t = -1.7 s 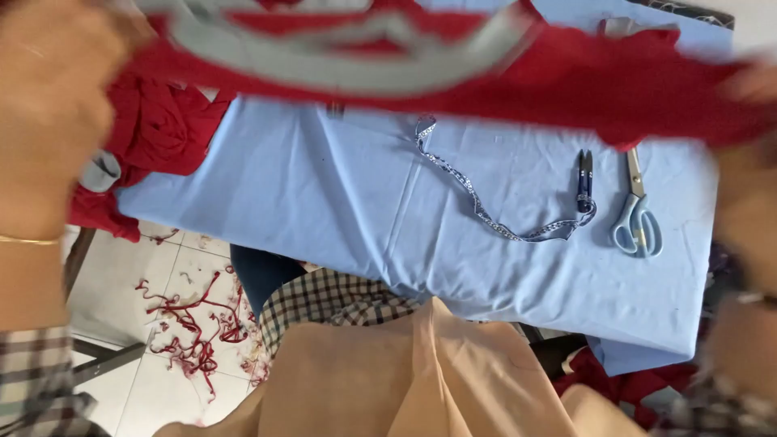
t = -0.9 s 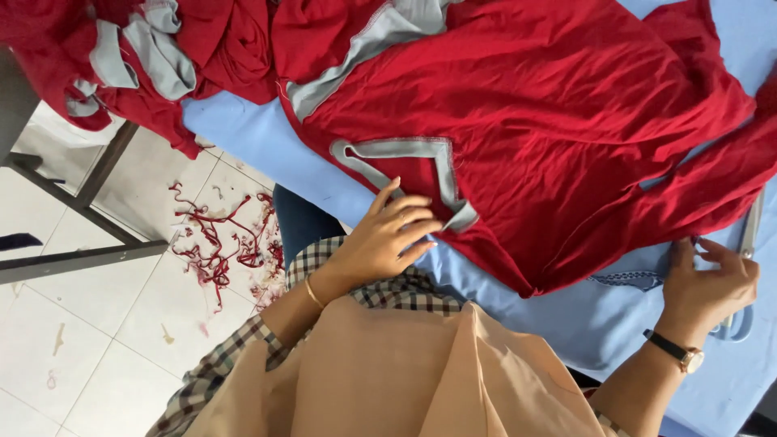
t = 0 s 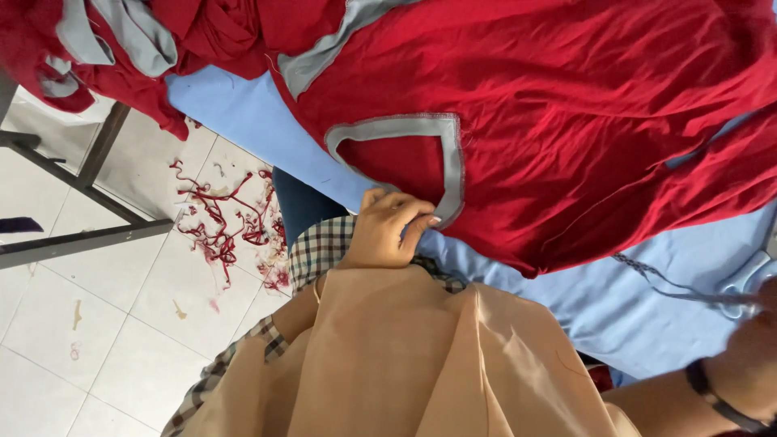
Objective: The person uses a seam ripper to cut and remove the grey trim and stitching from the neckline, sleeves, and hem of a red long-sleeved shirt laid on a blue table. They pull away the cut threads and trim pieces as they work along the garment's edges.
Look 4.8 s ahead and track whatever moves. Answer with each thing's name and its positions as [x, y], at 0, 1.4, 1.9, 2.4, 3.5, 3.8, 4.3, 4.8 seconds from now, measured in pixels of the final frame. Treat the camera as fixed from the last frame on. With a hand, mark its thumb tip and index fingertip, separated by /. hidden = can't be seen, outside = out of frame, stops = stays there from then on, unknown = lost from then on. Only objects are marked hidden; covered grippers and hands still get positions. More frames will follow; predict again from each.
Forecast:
red long-sleeved shirt with grey trim: [559, 91] [555, 86] [561, 86] [564, 86] [560, 75] [560, 75] [563, 74] [556, 64]
dark thread snips with patterned lanyard: hidden [512, 219] [476, 217] [467, 210] [527, 140] [533, 137] [526, 129] [470, 137]
left hand: [435, 216]/[433, 211] [452, 189]/[455, 191] [453, 185]/[452, 185] [457, 187]/[445, 190] [383, 238]/[379, 229] [481, 162]/[469, 124] [429, 103]/[434, 110] [437, 116]/[441, 114]

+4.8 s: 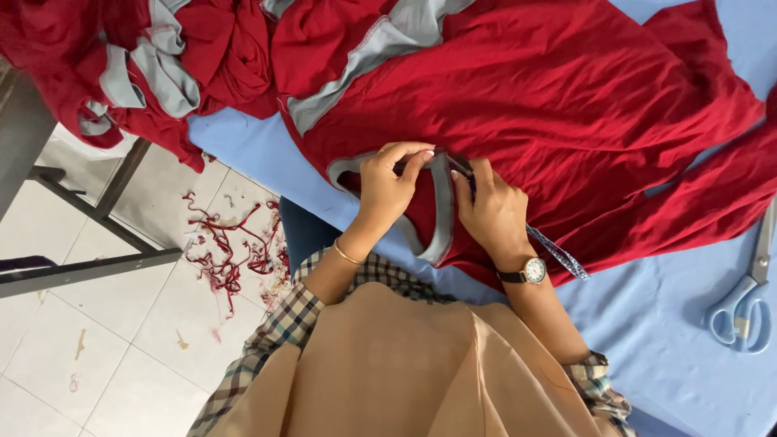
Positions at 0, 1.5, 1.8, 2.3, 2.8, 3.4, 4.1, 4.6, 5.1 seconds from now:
red long-sleeved shirt with grey trim: [534, 107] [538, 115] [533, 116] [539, 113] [530, 114] [530, 114] [520, 114] [519, 113] [515, 121]
dark thread snips with patterned lanyard: [464, 170] [501, 152] [487, 161] [456, 167] [470, 164] [468, 167] [441, 161] [425, 160] [443, 166]
left hand: [431, 151]/[435, 149] [454, 163]/[447, 160] [434, 150]/[429, 154] [435, 153]/[430, 157] [425, 154]/[421, 144] [385, 131]/[388, 134] [407, 139]/[406, 142] [407, 142]/[404, 145] [308, 168]/[313, 178]
right hand: [453, 176]/[471, 174] [493, 151]/[488, 156] [473, 160]/[479, 162] [451, 174]/[466, 176] [458, 166]/[473, 168] [454, 169]/[472, 167] [426, 166]/[442, 163] [417, 168]/[434, 166] [429, 168]/[438, 165]

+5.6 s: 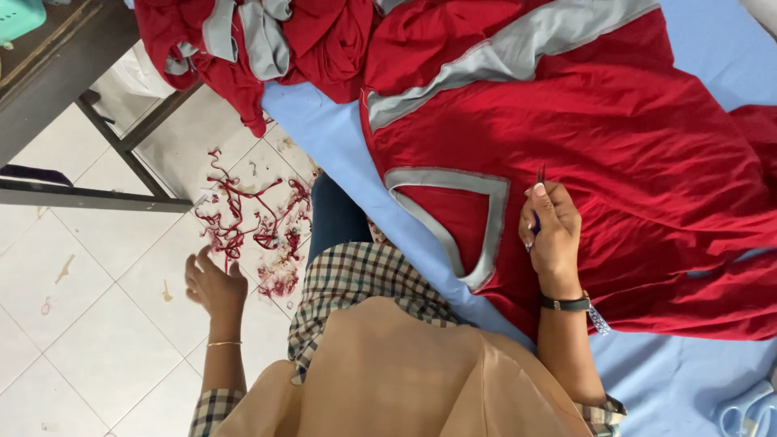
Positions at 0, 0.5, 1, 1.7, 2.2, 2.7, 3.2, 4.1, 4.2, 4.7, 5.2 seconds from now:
red long-sleeved shirt with grey trim: [595, 168] [595, 168] [595, 168] [582, 172] [578, 167] [574, 170] [571, 171] [568, 170] stops
dark thread snips with patterned lanyard: [538, 200] [556, 202] [552, 203] [452, 189] [470, 180] [465, 185] [427, 191] [404, 194] [405, 193] [473, 165] [463, 182]
left hand: [238, 265]/[209, 250] [478, 202]/[477, 191] [472, 238]/[464, 238] [400, 202]/[393, 198] [350, 257]/[342, 259] [398, 184]/[400, 169] [390, 168]/[392, 172] [380, 181]/[380, 180] [382, 182]/[381, 182] [361, 196]/[347, 216] [396, 192]/[393, 173]
right hand: [545, 185]/[529, 193] [563, 188]/[546, 195] [553, 190]/[543, 197] [431, 186]/[430, 172] [448, 173]/[448, 170] [445, 176]/[447, 172] [402, 192]/[411, 180] [393, 194]/[410, 188] [393, 192]/[410, 188] [458, 164]/[459, 164] [457, 176]/[451, 173]

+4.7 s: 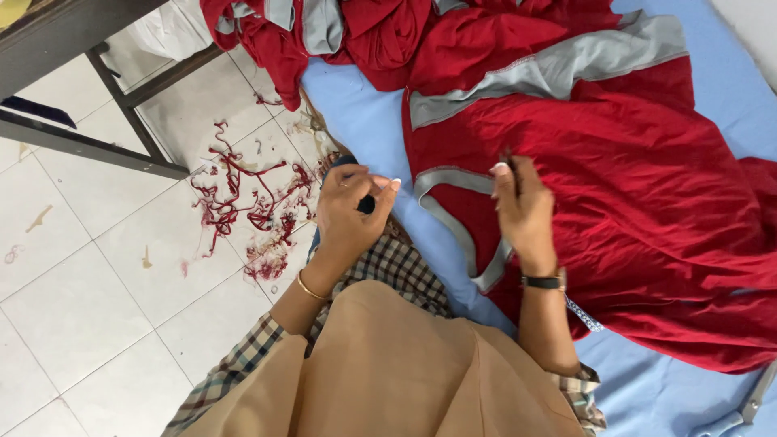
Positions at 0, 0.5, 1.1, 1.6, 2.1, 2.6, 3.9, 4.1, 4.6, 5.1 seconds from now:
dark thread snips with patterned lanyard: [507, 174] [493, 189] [518, 185] [515, 185] [515, 186] [513, 183] [510, 185] [503, 190] [528, 186] [546, 177]
left hand: [401, 185]/[382, 204] [426, 189]/[426, 170] [425, 109]/[408, 107] [393, 112]/[395, 113] [428, 123]/[422, 124] [373, 107]/[372, 120] [270, 160]/[265, 171] [267, 221]/[219, 205] [449, 194]/[453, 179] [445, 207]/[459, 188]
right hand: [493, 171]/[493, 171] [487, 183]/[482, 179] [494, 177]/[495, 174] [492, 177]/[496, 173] [492, 179]/[497, 174] [489, 178]/[495, 173] [485, 180]/[491, 173] [475, 188]/[482, 177] [503, 172]/[502, 180] [526, 156]/[521, 171]

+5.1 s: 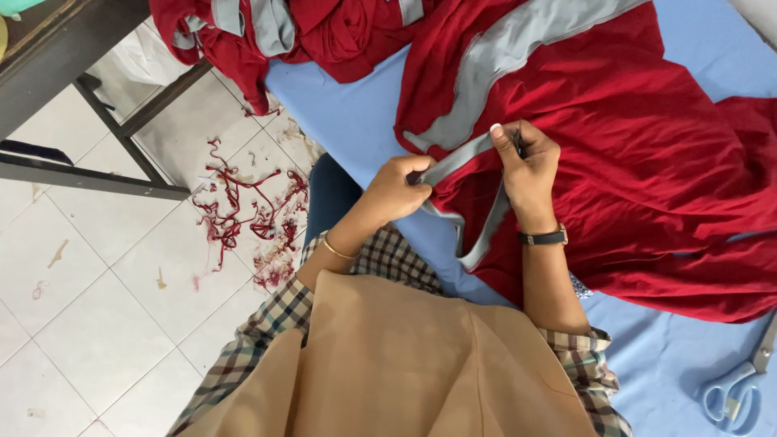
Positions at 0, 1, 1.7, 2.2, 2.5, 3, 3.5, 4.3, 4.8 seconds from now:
dark thread snips with patterned lanyard: [518, 144] [488, 180] [479, 190] [451, 189] [451, 184] [537, 162] [537, 206] [569, 204] [565, 211]
left hand: [426, 188]/[438, 168] [428, 182]/[429, 151] [421, 167]/[422, 164] [415, 169]/[418, 171] [421, 173]/[422, 175] [365, 159]/[377, 172] [198, 208]/[173, 194] [459, 206]/[455, 208] [525, 216]/[521, 201]
right hand: [496, 126]/[494, 141] [449, 178]/[455, 172] [442, 180]/[446, 179] [437, 187]/[448, 187] [437, 185]/[449, 185] [531, 155]/[522, 165] [503, 197]/[521, 203] [537, 202]/[536, 198] [530, 210]/[531, 206]

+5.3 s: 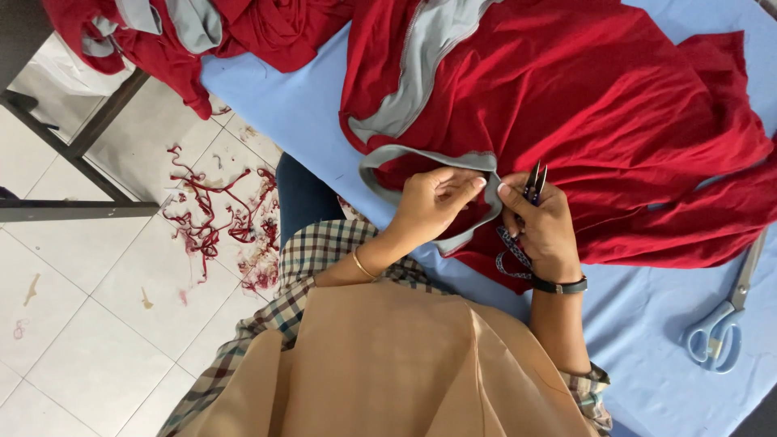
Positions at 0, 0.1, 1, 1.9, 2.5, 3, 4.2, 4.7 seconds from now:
dark thread snips with patterned lanyard: [533, 189] [533, 190] [546, 212] [499, 192] [499, 191] [503, 186] [550, 212] [557, 212]
left hand: [482, 184]/[483, 178] [492, 191]/[488, 179] [481, 184]/[482, 184] [478, 179]/[479, 184] [481, 183]/[482, 189] [481, 187]/[484, 192] [291, 270]/[265, 257] [448, 228]/[443, 187]
right hand: [497, 188]/[498, 186] [498, 189]/[498, 188] [521, 193]/[521, 186] [493, 202]/[511, 207] [496, 199]/[511, 209] [497, 197]/[513, 208] [519, 209]/[512, 195] [532, 198]/[525, 192]

